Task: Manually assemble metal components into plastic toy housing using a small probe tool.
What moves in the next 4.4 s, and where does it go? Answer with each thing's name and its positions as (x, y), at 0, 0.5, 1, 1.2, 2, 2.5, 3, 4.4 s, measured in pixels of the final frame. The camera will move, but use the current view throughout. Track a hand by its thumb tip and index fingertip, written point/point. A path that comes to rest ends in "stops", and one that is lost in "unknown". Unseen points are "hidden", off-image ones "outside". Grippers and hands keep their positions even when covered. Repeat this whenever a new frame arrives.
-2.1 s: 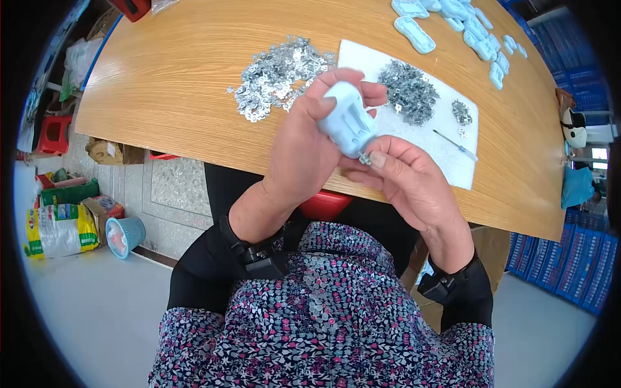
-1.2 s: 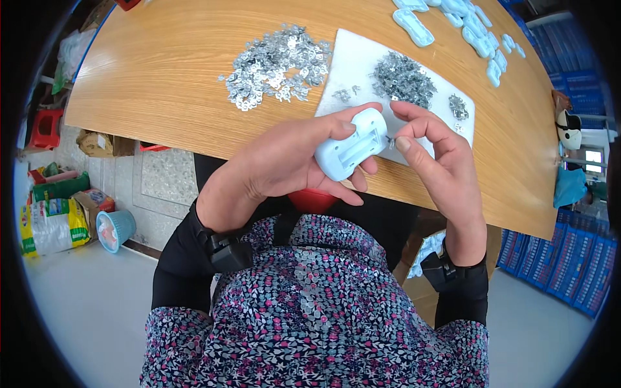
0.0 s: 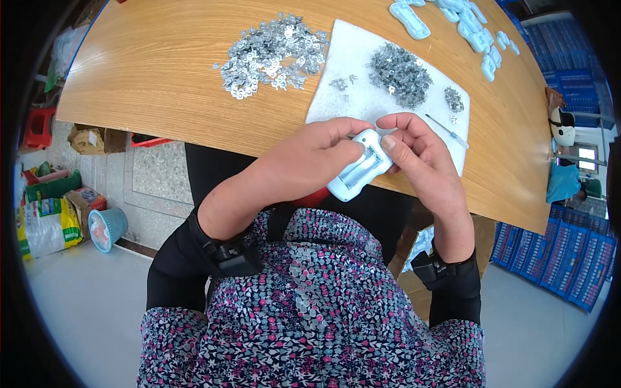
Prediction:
light blue plastic toy housing: (360, 165) (347, 150) (335, 161) (329, 162) (274, 109) (282, 110) (293, 117) (322, 136)
small metal battery contact: hidden hidden hidden hidden hidden (371, 81) (345, 89) (339, 115)
left hand: (357, 147)/(373, 130) (361, 125)/(378, 135) (347, 139)/(359, 163) (338, 131)/(355, 161) (275, 88)/(296, 75) (254, 74)/(303, 68) (268, 80)/(314, 79) (313, 96)/(343, 100)
right hand: (388, 140)/(382, 125) (396, 131)/(384, 114) (374, 152)/(370, 139) (369, 149)/(365, 134) (380, 85)/(374, 78) (379, 93)/(379, 89) (353, 95)/(360, 95) (346, 115)/(337, 108)

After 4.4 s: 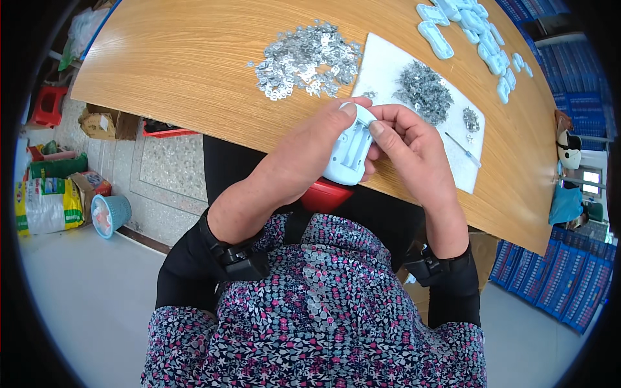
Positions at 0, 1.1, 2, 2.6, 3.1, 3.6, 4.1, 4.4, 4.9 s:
light blue plastic toy housing: (350, 145) (339, 149) (387, 175) (399, 144) (454, 118) (458, 113) (454, 130) (441, 130) (401, 164)
small metal spring contact: hidden hidden hidden (462, 135) (469, 135) (473, 135) (471, 141) (462, 144) (428, 158)
left hand: (347, 106)/(372, 112) (351, 118)/(384, 129) (399, 163)/(403, 155) (415, 157)/(421, 127) (474, 136)/(466, 111) (478, 129)/(468, 105) (478, 139)/(472, 120) (465, 139)/(461, 116) (410, 117)/(428, 141)
right hand: (376, 127)/(366, 119) (371, 138)/(365, 130) (441, 162)/(436, 146) (467, 141)/(470, 142) (475, 138)/(471, 139) (479, 139)/(475, 139) (478, 146)/(476, 141) (466, 154)/(462, 150) (438, 163)/(441, 159)

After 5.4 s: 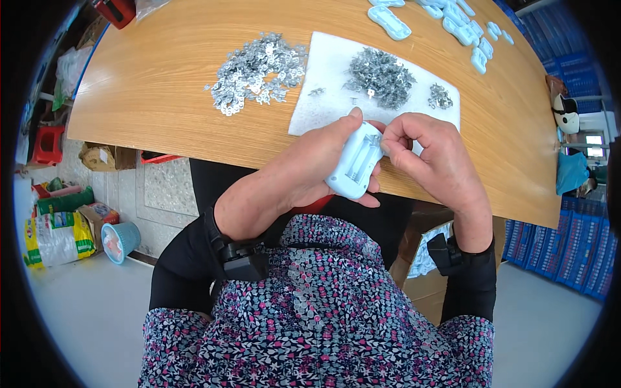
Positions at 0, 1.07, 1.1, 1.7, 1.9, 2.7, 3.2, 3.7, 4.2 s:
light blue plastic toy housing: (356, 160) (356, 168) (356, 169) (333, 155) (332, 156) (335, 156) (352, 120) (341, 129) (337, 130)
left hand: (355, 112)/(383, 136) (355, 141)/(369, 126) (354, 145)/(369, 126) (336, 128)/(364, 146) (335, 126)/(362, 148) (335, 131)/(367, 151) (338, 115)/(346, 99) (336, 113)/(342, 96) (332, 113)/(339, 97)
right hand: (393, 146)/(399, 142) (376, 146)/(373, 142) (376, 147)/(373, 143) (364, 144)/(362, 130) (363, 143)/(362, 137) (358, 143)/(353, 125) (381, 120)/(374, 115) (363, 139)/(356, 126) (357, 142)/(353, 135)

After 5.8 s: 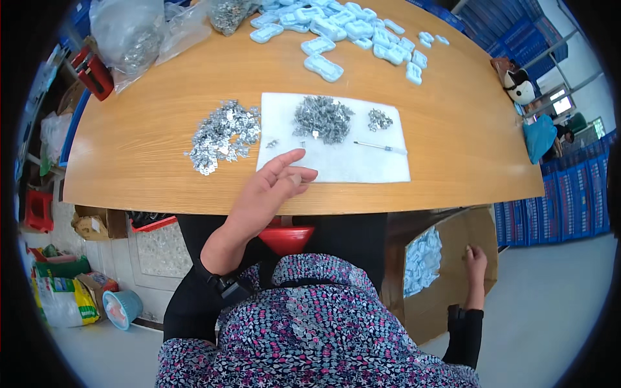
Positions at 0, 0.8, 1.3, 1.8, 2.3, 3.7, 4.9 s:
light blue plastic toy housing: (323, 68) (334, 64) (278, 167) (261, 176) (263, 173) (255, 158) (278, 172)
left hand: (293, 175)/(300, 154) (290, 176)/(308, 162) (266, 146)/(288, 130) (263, 156)/(281, 144) (276, 159)/(285, 144) (229, 133)/(267, 122) (301, 163)/(301, 143)
right hand: (466, 244)/(466, 243) (343, 76)/(341, 77) (339, 168)/(329, 174) (337, 148)/(334, 142) (319, 151)/(320, 151) (318, 154)/(317, 152) (322, 172)/(321, 166)

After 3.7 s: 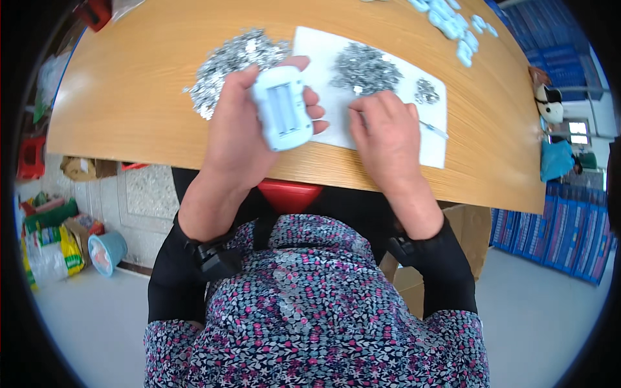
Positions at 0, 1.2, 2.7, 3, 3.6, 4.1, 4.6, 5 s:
light blue plastic toy housing: (283, 108) (313, 133) (308, 157) (312, 162) (326, 171) (321, 157) (316, 155) (328, 151)
small metal battery contact: hidden (354, 130) (337, 128) (335, 131) hidden hidden hidden hidden
left hand: (252, 69)/(305, 63) (344, 126)/(343, 99) (310, 96)/(346, 113) (313, 98)/(349, 113) (321, 113)/(346, 116) (323, 130)/(348, 109) (322, 120)/(357, 117) (316, 134)/(327, 108)
right hand: (357, 116)/(358, 112) (362, 141)/(362, 132) (346, 129)/(341, 118) (346, 132)/(341, 126) (350, 124)/(343, 126) (368, 116)/(349, 114) (342, 136)/(337, 124) (416, 119)/(414, 106)

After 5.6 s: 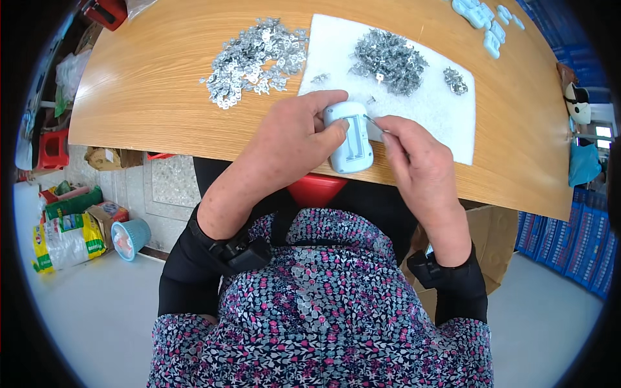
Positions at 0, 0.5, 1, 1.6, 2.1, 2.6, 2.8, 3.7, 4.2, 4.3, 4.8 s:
light blue plastic toy housing: (349, 137) (349, 137) (348, 137) (349, 138) (342, 135) (331, 137) (333, 140) (346, 151) (362, 150) (362, 149) (356, 147)
thin probe tool with clear blue handle: (390, 138) hidden hidden hidden (400, 111) (411, 128) (406, 129) (420, 129) (433, 143) (427, 142) (419, 142)
left hand: (338, 126)/(337, 101) (341, 125)/(337, 101) (342, 127)/(338, 102) (344, 128)/(340, 105) (336, 108)/(352, 96) (333, 102)/(371, 105) (337, 109)/(370, 106) (342, 112)/(374, 103) (368, 142)/(373, 140) (366, 139)/(372, 139) (361, 133)/(371, 135)
right hand: (392, 142)/(385, 124) (384, 145)/(372, 123) (386, 143)/(368, 120) (383, 148)/(371, 121) (395, 127)/(390, 105) (374, 124)/(369, 122) (368, 124)/(363, 126) (384, 127)/(378, 127) (393, 135)/(390, 124) (391, 138)/(384, 125) (385, 138)/(375, 127)

